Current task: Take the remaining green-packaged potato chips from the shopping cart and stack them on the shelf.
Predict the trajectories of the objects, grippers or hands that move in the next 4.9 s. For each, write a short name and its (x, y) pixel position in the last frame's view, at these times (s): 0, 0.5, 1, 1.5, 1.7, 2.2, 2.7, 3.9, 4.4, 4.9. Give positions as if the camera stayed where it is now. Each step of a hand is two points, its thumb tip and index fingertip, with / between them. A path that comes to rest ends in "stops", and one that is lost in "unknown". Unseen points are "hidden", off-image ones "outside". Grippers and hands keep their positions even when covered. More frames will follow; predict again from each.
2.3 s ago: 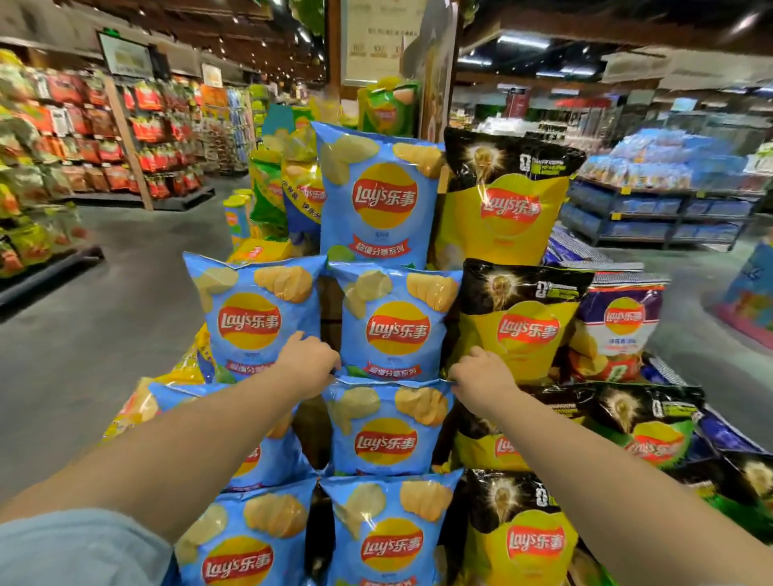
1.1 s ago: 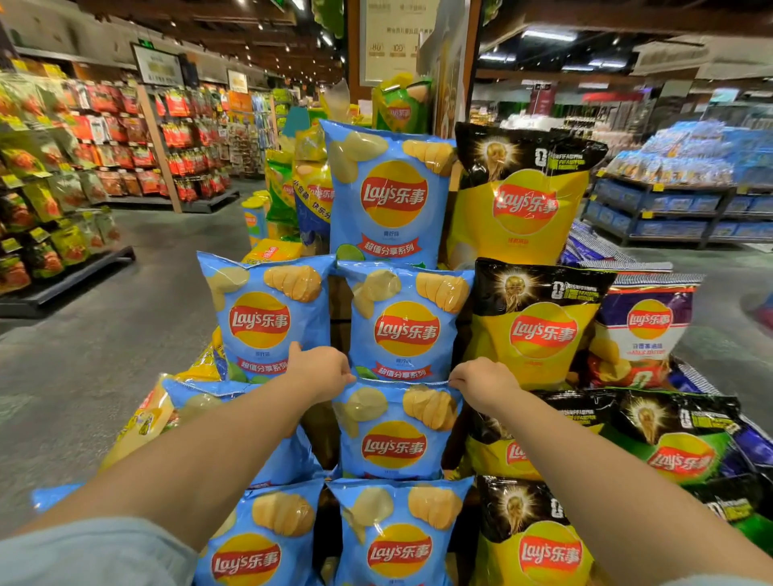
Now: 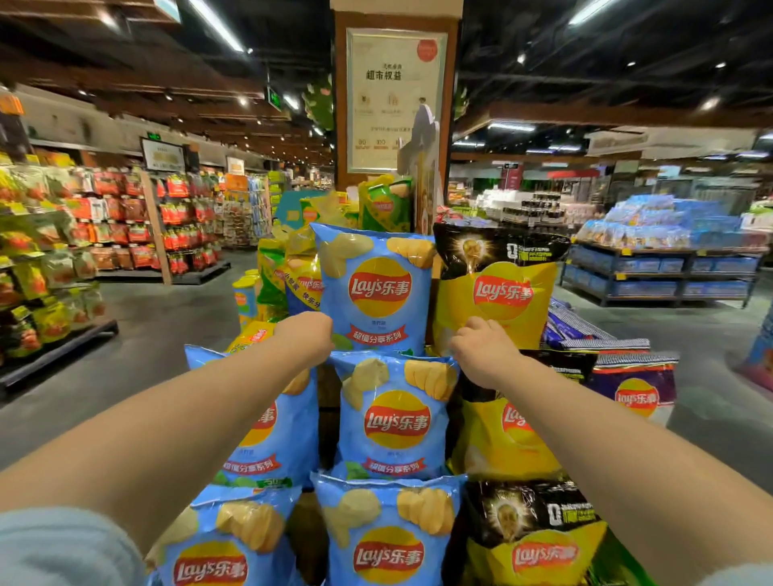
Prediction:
left hand: (327, 341)/(319, 338) (335, 348)/(332, 351) (317, 339)/(323, 336) (340, 340)/(328, 330) (367, 331)/(357, 318) (438, 353)/(445, 306) (450, 356)/(447, 353) (447, 351)/(446, 344) (472, 464)/(471, 456) (488, 487)/(480, 462)
right hand: (456, 348)/(449, 339) (450, 351)/(439, 343) (456, 349)/(446, 340) (464, 352)/(466, 336) (499, 351)/(502, 330) (570, 361)/(569, 322) (635, 371)/(638, 337) (584, 346)/(577, 337) (635, 476)/(612, 436) (589, 501)/(598, 488)

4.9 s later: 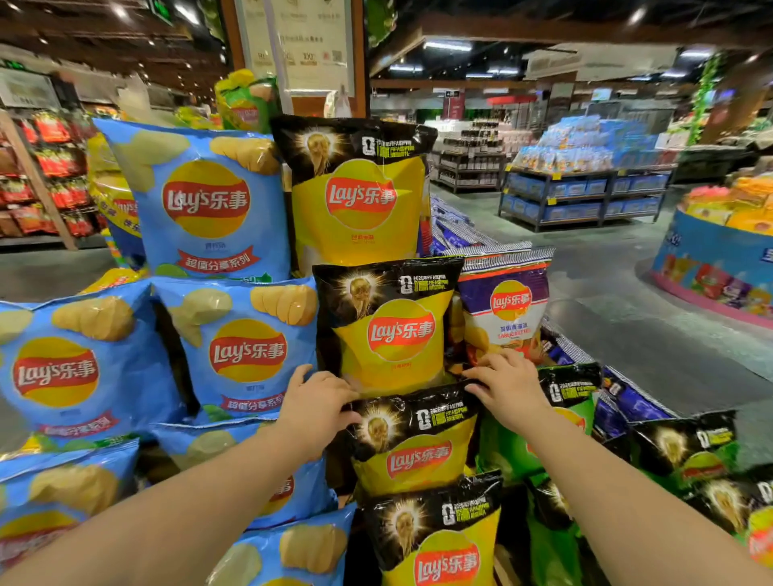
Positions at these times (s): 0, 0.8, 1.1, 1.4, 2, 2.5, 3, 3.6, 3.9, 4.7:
yellow and black Lay's chip bag: (413, 442) (418, 462) (406, 443) stops
green and black Lay's chip bag: (550, 417) (550, 417) (550, 417) (550, 417) (550, 417) (550, 417) (550, 422) (524, 422) (530, 423) (534, 420)
left hand: (362, 406)/(360, 383) (357, 420)/(348, 415) (368, 435)/(359, 383) (362, 464)/(351, 424) (479, 538)/(461, 497) (554, 459)/(532, 438) (511, 396)/(493, 372) (499, 404)/(468, 362) (488, 385)/(465, 374) (488, 382)/(468, 382)
right hand: (465, 403)/(474, 390) (481, 391)/(481, 386) (474, 398)/(478, 368) (504, 439)/(509, 412) (605, 487)/(614, 460) (700, 407)/(692, 377) (641, 380)/(631, 350) (582, 392)/(566, 363) (587, 375)/(608, 365) (588, 362)/(604, 359)

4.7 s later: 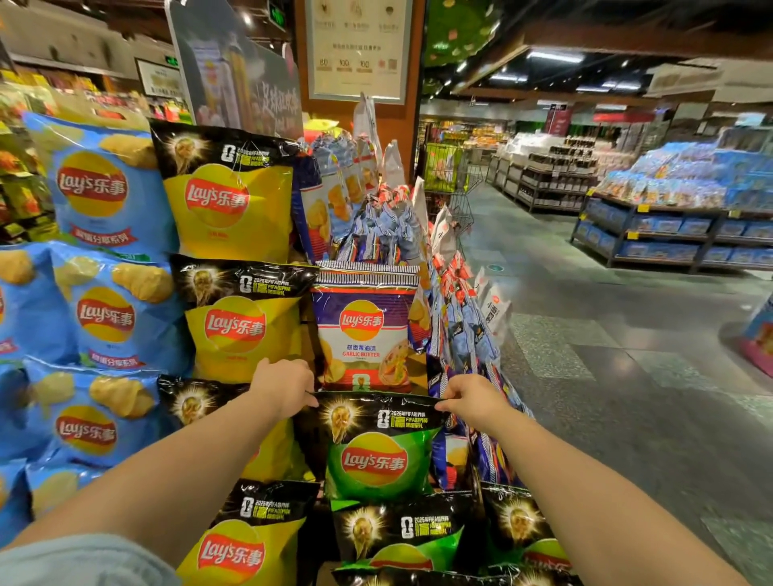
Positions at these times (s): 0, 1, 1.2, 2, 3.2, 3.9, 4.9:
left hand: (321, 394)/(309, 391) (382, 387)/(384, 388) (382, 390)/(386, 378) outside/(420, 461) outside outside/(739, 423) (678, 364)/(637, 311)
right hand: (437, 403)/(449, 403) (404, 396)/(402, 398) (400, 397)/(400, 383) (477, 568)/(518, 472) outside outside (684, 353)/(651, 310)

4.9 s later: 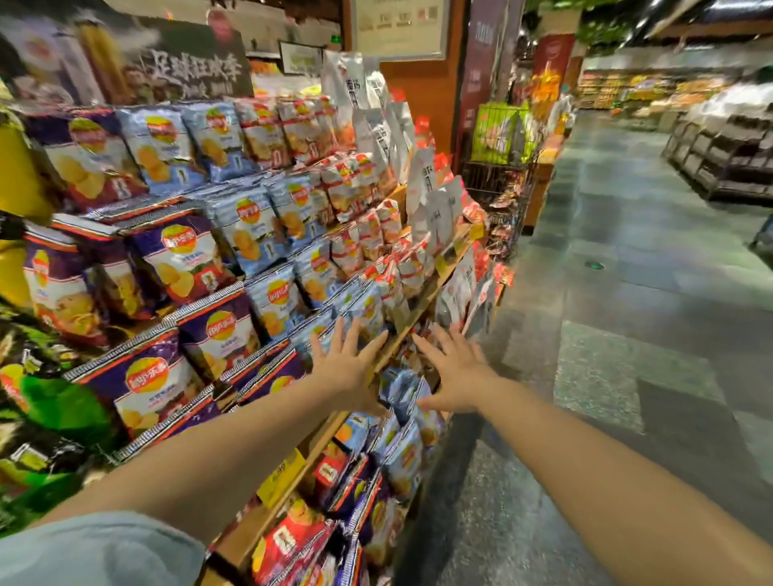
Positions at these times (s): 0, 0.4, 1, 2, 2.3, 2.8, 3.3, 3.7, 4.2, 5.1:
left hand: (391, 411)/(384, 328) (473, 324)/(456, 261) (428, 283)/(403, 241) (333, 253)/(312, 240) (315, 236)/(315, 240) (324, 238)/(314, 241) (320, 235)/(318, 244) (316, 232)/(314, 240) (320, 234)/(314, 235) (295, 251)/(289, 255)
right hand: (412, 399)/(412, 331) (474, 320)/(471, 269) (433, 267)/(420, 234) (367, 243)/(352, 225) (356, 255)/(358, 254) (345, 277)/(343, 276) (338, 276)/(339, 278) (340, 271)/(342, 277) (340, 270)/(339, 273) (326, 228)/(325, 235)

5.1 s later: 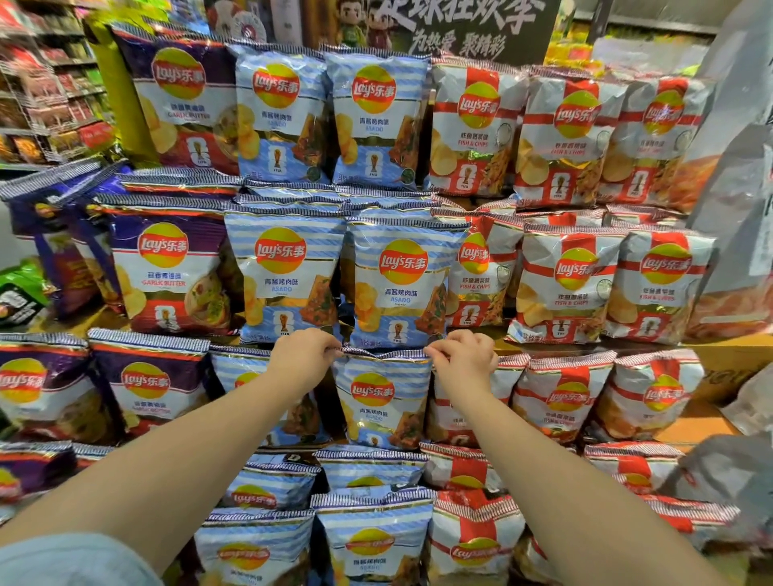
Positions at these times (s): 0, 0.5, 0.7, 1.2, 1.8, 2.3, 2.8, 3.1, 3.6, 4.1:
left hand: (338, 343)/(338, 340) (313, 353)/(326, 342) (308, 346)/(326, 336) (356, 333)/(348, 292) (423, 225)/(419, 198) (456, 217)/(451, 223) (446, 203)/(446, 216) (450, 205)/(447, 219) (395, 216)/(377, 174) (209, 208)/(238, 204)
right hand: (429, 341)/(427, 347) (439, 343)/(434, 348) (440, 345)/(435, 350) (442, 322)/(460, 306) (430, 317)/(455, 310) (439, 340)/(445, 335) (439, 342)/(442, 339) (436, 341)/(443, 337) (442, 295)/(460, 282) (350, 283)/(374, 265)

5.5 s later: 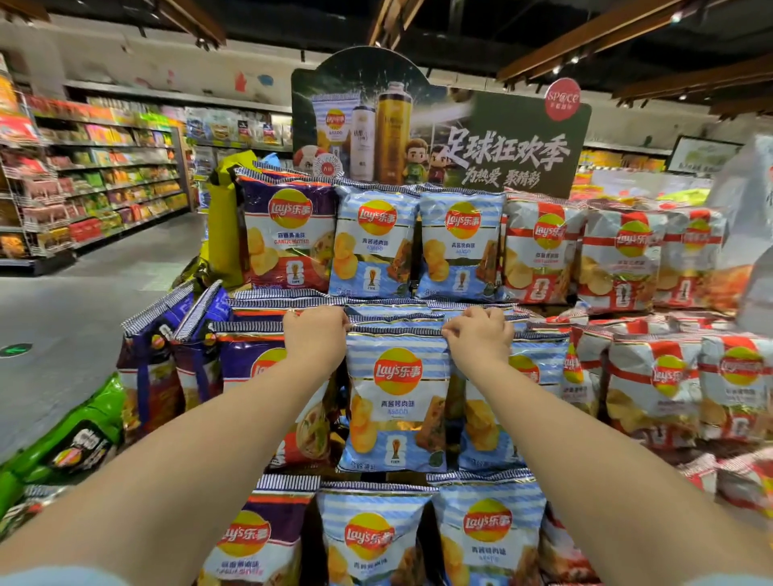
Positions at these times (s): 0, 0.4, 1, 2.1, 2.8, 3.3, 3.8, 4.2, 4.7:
left hand: (339, 317)/(342, 322) (325, 386)/(327, 365) (329, 533)/(338, 511) (385, 481)/(393, 499) (373, 449)/(382, 468) (381, 449)/(390, 461) (401, 463)/(402, 477) (360, 501)/(361, 480) (324, 549)/(339, 493)
right hand: (447, 320)/(445, 323) (440, 363)/(445, 337) (437, 566)/(453, 526) (438, 583)/(445, 572) (456, 580)/(458, 583) outside/(463, 552) (421, 564)/(435, 510) (424, 530)/(442, 479) (414, 535)/(424, 478)

